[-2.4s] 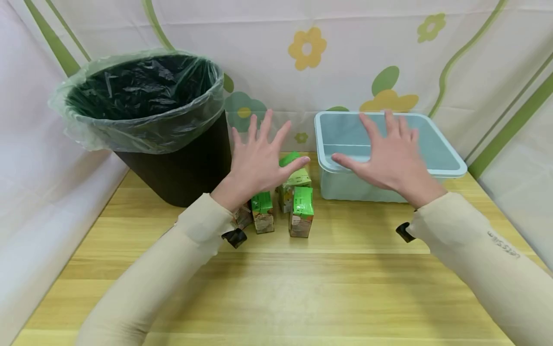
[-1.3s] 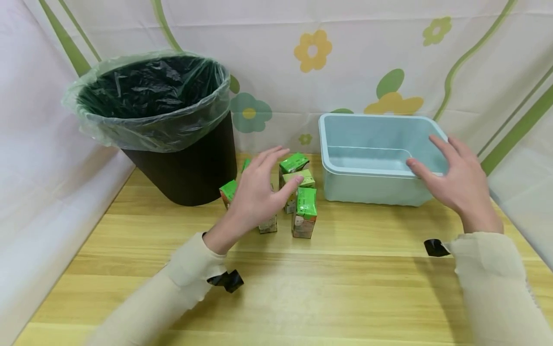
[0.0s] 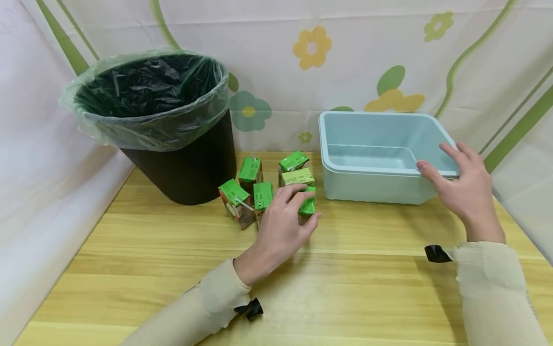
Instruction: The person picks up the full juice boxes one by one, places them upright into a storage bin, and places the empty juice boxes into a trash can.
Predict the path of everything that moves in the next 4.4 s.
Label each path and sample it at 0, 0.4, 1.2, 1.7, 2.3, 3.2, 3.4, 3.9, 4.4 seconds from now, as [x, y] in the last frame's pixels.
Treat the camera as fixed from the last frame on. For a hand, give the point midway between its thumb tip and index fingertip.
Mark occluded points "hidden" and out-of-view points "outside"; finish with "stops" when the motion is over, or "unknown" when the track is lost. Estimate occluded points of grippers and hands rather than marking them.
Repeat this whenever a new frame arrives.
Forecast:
brown juice box with green top: [307, 208] [308, 207] [309, 206] [311, 207] [313, 200] [308, 168] [310, 160] [318, 147] [336, 132]
left hand: [317, 206] [313, 207] [318, 207] [315, 206] [316, 194] [306, 156] [305, 148] [314, 136] [333, 121]

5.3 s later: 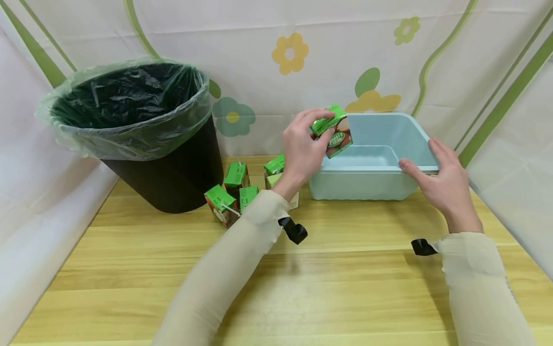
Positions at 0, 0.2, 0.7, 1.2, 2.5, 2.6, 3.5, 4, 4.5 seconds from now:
brown juice box with green top: [334, 132] [335, 133] [338, 141] [342, 150] [334, 160] stops
left hand: [336, 120] [338, 118] [343, 126] [350, 138] [347, 148] [346, 144] [295, 150] [280, 167] [282, 178]

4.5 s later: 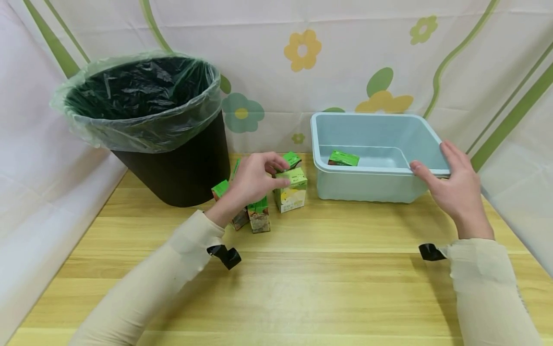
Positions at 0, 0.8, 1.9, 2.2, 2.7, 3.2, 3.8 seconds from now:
yellow and pale green juice box: [290, 190] [292, 191] [293, 189] [295, 184] [292, 171] [290, 157] [294, 138]
left hand: [290, 176] [297, 185] [298, 180] [298, 173] [293, 159] [288, 143] [289, 123]

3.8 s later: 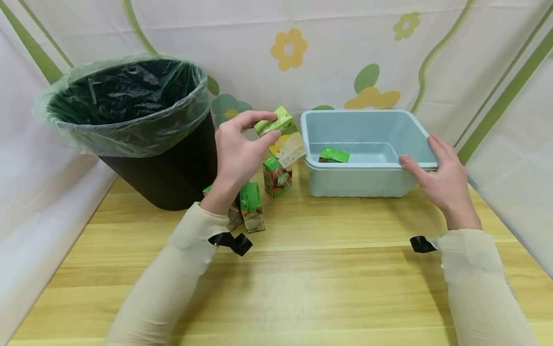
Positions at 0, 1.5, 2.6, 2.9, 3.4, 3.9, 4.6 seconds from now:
yellow and pale green juice box: [283, 136] [323, 117] [334, 128] [334, 132] [339, 140] [342, 149] [339, 148]
left hand: [277, 122] [319, 105] [335, 116] [337, 121] [345, 132] [344, 146] [343, 140]

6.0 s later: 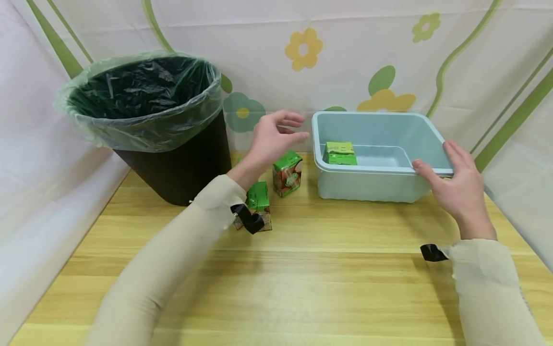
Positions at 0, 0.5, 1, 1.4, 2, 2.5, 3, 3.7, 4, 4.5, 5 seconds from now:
brown juice box with green top: [287, 175] [287, 175] [287, 175] [294, 174] [295, 174] [296, 161] [301, 134] [321, 113] [325, 110] [332, 110] [338, 119]
left hand: [307, 126] [292, 146] [290, 156] [293, 161] [293, 164] [290, 151] [288, 119] [307, 99] [317, 96] [332, 99] [340, 110]

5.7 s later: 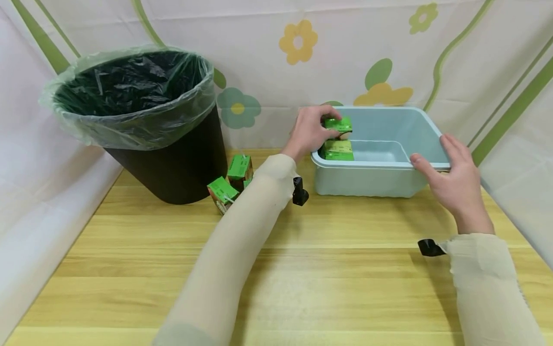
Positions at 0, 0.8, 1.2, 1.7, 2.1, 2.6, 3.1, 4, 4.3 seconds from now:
left hand: [342, 126] [342, 135] [344, 131] [335, 113] [297, 90] [207, 79] [91, 88] [88, 103] [87, 104]

